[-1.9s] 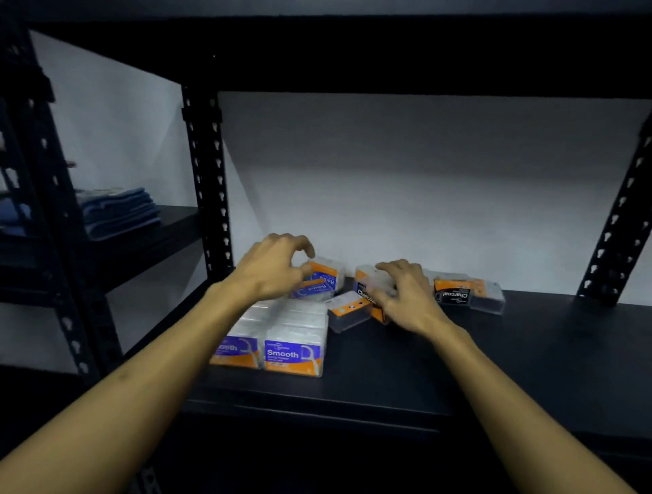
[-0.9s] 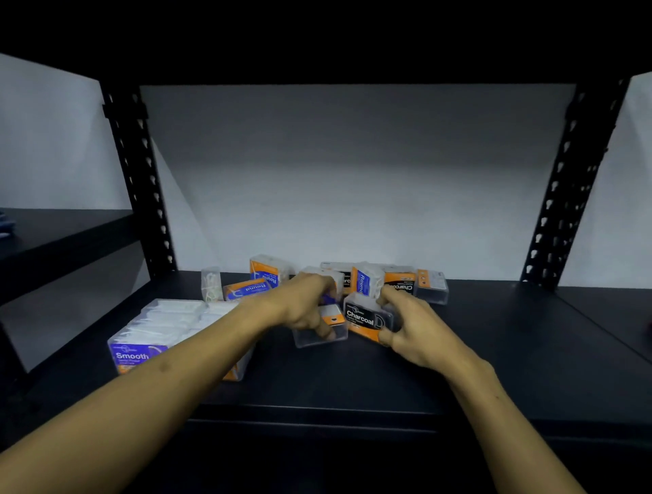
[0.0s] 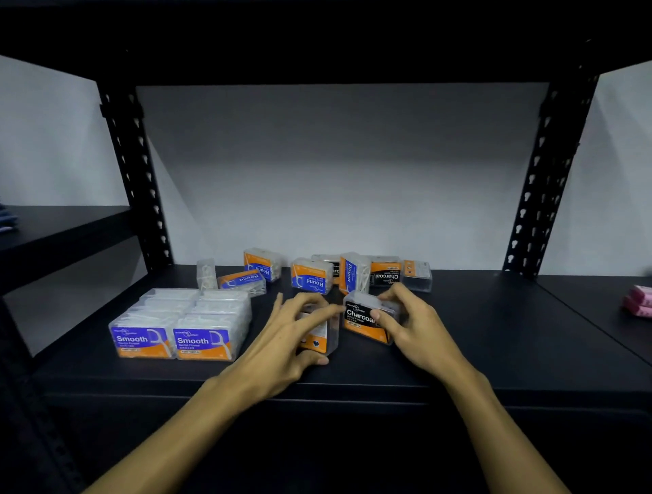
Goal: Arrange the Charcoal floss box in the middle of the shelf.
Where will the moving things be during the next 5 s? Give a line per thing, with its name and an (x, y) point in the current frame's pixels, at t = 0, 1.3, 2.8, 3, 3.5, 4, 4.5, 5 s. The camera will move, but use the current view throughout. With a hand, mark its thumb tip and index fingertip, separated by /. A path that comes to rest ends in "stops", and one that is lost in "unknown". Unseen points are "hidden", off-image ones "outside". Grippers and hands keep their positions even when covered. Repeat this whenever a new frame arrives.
Charcoal floss box: (320, 330) (290, 336) (292, 326) (291, 329) (282, 339) (286, 343) (294, 345) (282, 341)
Charcoal floss box: (370, 318) (351, 320) (356, 332) (354, 333) (342, 334) (342, 339) stops
left hand: (327, 355)/(342, 302) (291, 343)/(318, 317) (284, 332)/(297, 301) (282, 335)/(305, 301) (297, 347)/(299, 316) (316, 345)/(313, 323) (321, 350)/(317, 326) (336, 284)/(329, 273)
right hand: (375, 311)/(380, 307) (353, 329)/(349, 302) (350, 339)/(339, 314) (348, 339)/(336, 313) (335, 341)/(325, 317) (334, 347)/(324, 323) (337, 349)/(328, 323) (374, 282)/(370, 281)

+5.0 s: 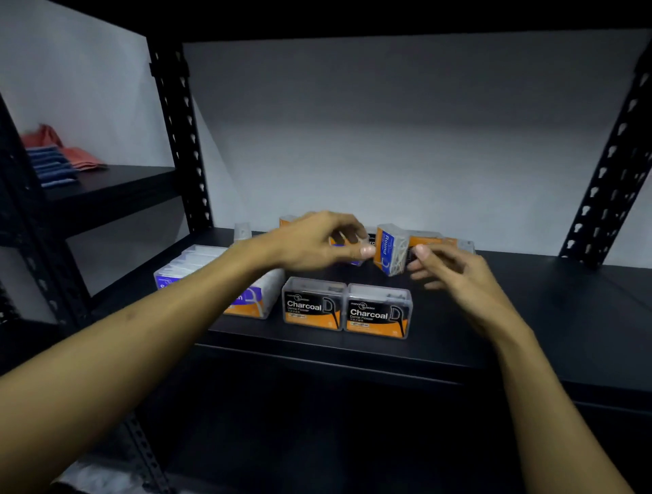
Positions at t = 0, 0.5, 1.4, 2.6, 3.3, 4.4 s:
Charcoal floss box: (313, 304) (313, 304) (313, 304) (313, 304) (313, 304) (327, 313)
Charcoal floss box: (370, 237) (375, 239) (371, 190) (321, 272) (322, 275) hidden
Charcoal floss box: (428, 243) (426, 247) (440, 231) (415, 272) (407, 286) (379, 282)
left hand: (373, 249)/(366, 239) (377, 231)/(384, 218) (371, 195)/(375, 164) (333, 268)/(347, 256) (341, 259)/(339, 268) (346, 272)/(340, 274)
right hand: (415, 250)/(409, 252) (436, 252)/(444, 225) (435, 239)/(455, 224) (410, 283)/(416, 261) (406, 284)/(397, 265) (369, 319)/(374, 280)

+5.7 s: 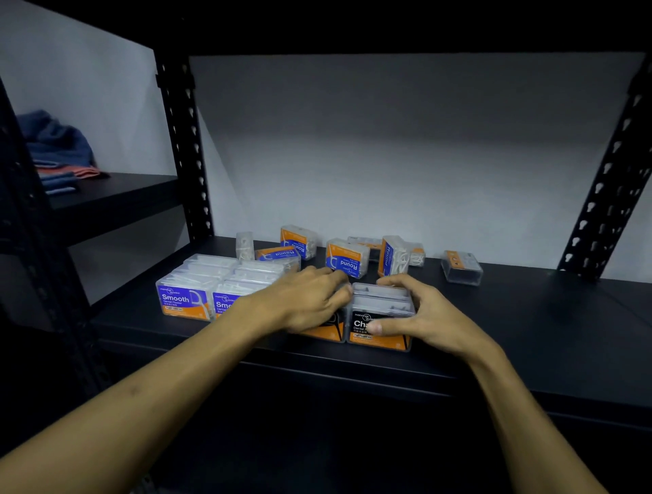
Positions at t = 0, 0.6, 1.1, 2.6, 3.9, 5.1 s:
Charcoal floss box: (367, 247) (367, 247) (374, 246) (334, 248) (326, 273) (324, 284)
Charcoal floss box: (461, 267) (461, 267) (450, 259) (447, 291) (435, 284) (378, 280)
left hand: (352, 287)/(345, 288) (374, 229)/(376, 227) (376, 247)/(377, 235) (349, 243)/(339, 248) (345, 266)/(343, 270) (348, 263)/(329, 282)
right hand: (370, 328)/(375, 287) (438, 292)/(472, 259) (441, 268)/(458, 249) (435, 311)/(457, 297) (424, 286)/(438, 286) (381, 251)/(361, 285)

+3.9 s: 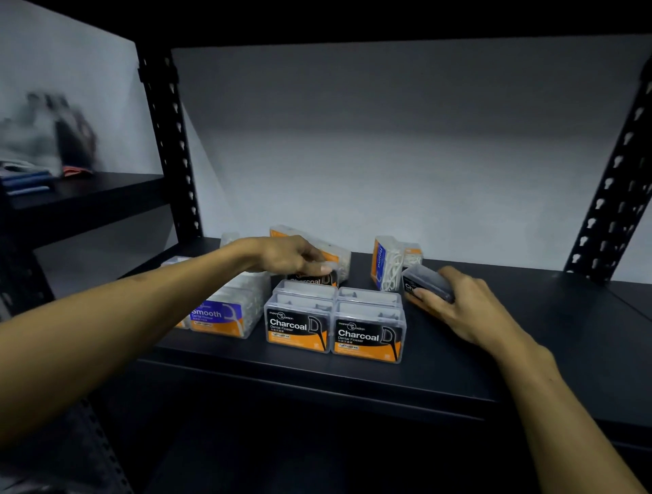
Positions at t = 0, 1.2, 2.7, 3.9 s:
Charcoal floss box: (304, 295) (304, 295) (319, 303) (313, 293)
Charcoal floss box: (313, 276) (310, 289) (324, 291) (314, 280)
Charcoal floss box: (428, 288) (364, 285) (359, 286) (367, 285)
left hand: (333, 268)/(332, 273) (335, 266)/(316, 286) (337, 270)/(325, 289) (329, 310)/(330, 262)
right hand: (417, 291)/(432, 290) (368, 253)/(348, 289) (341, 331)/(357, 285) (353, 344)/(370, 259)

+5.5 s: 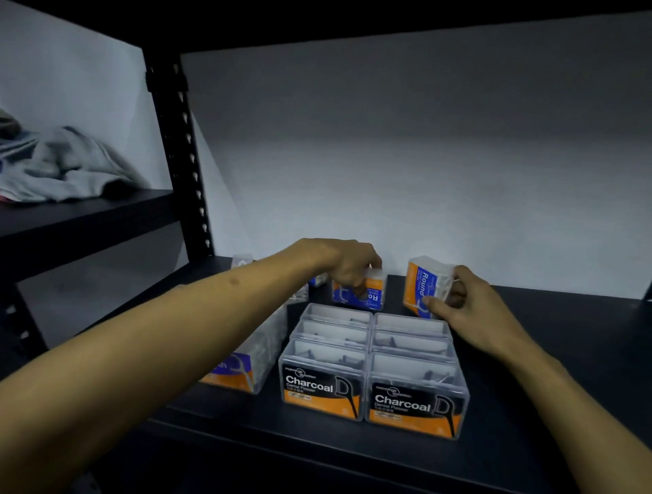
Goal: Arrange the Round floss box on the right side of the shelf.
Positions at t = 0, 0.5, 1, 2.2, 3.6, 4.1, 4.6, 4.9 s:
Round floss box: (360, 289) (360, 268) (356, 247) (341, 301) (348, 306) (365, 303) (472, 329) (523, 370)
Round floss box: (427, 287) (430, 287) (440, 276) (411, 305) (410, 313) (431, 308) (561, 348) outside
left hand: (364, 297)/(373, 277) (373, 264)/(379, 243) (365, 227)/(355, 222) (347, 288)/(356, 292) (364, 294)/(370, 297) (393, 291)/(395, 290) (516, 312)/(509, 308) (601, 351)/(577, 341)
right hand: (423, 303)/(434, 286) (425, 300)/(437, 283) (440, 276)/(445, 271) (424, 295)/(405, 293) (431, 290)/(411, 297) (449, 298)/(440, 297) (589, 322)/(569, 321) outside/(650, 372)

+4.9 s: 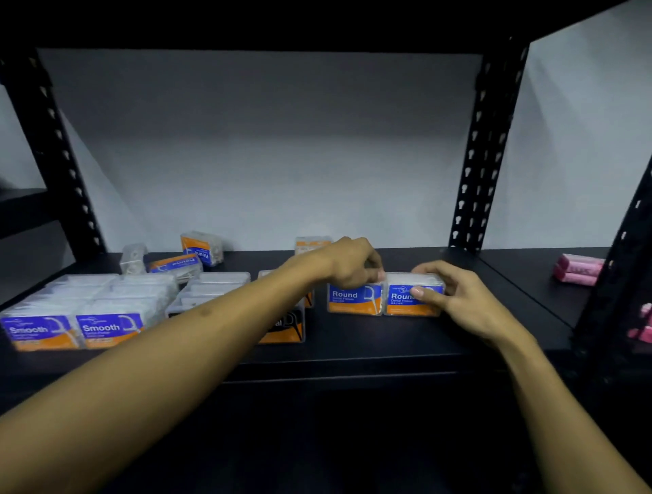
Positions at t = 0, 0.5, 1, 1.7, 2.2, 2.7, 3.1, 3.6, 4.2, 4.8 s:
Round floss box: (356, 295) (351, 313) (351, 319) (347, 325) stops
Round floss box: (414, 295) (417, 311) (418, 316) (414, 310) stops
Round floss box: (133, 259) (133, 259) (133, 259) (133, 259) (133, 259) (133, 259) (133, 259) (133, 262) (139, 233) (245, 196)
Round floss box: (175, 268) (175, 268) (175, 268) (175, 268) (175, 268) (175, 268) (175, 268) (172, 267) (194, 260) (313, 196)
left hand: (387, 270)/(382, 269) (393, 322)/(380, 298) (395, 324)/(379, 305) (388, 282)/(377, 242) (220, 289)/(224, 271) (217, 280)/(221, 262) (144, 231)/(133, 225) (138, 257)/(144, 239) (146, 229)/(157, 205) (251, 195)/(257, 158)
right hand: (412, 292)/(413, 278) (414, 311)/(413, 293) (406, 323)/(409, 303) (395, 273)/(402, 258) (249, 280)/(283, 292) (224, 261)/(261, 275) (192, 247)/(190, 247) (171, 275)/(178, 256) (191, 276)/(200, 249) (306, 201)/(321, 184)

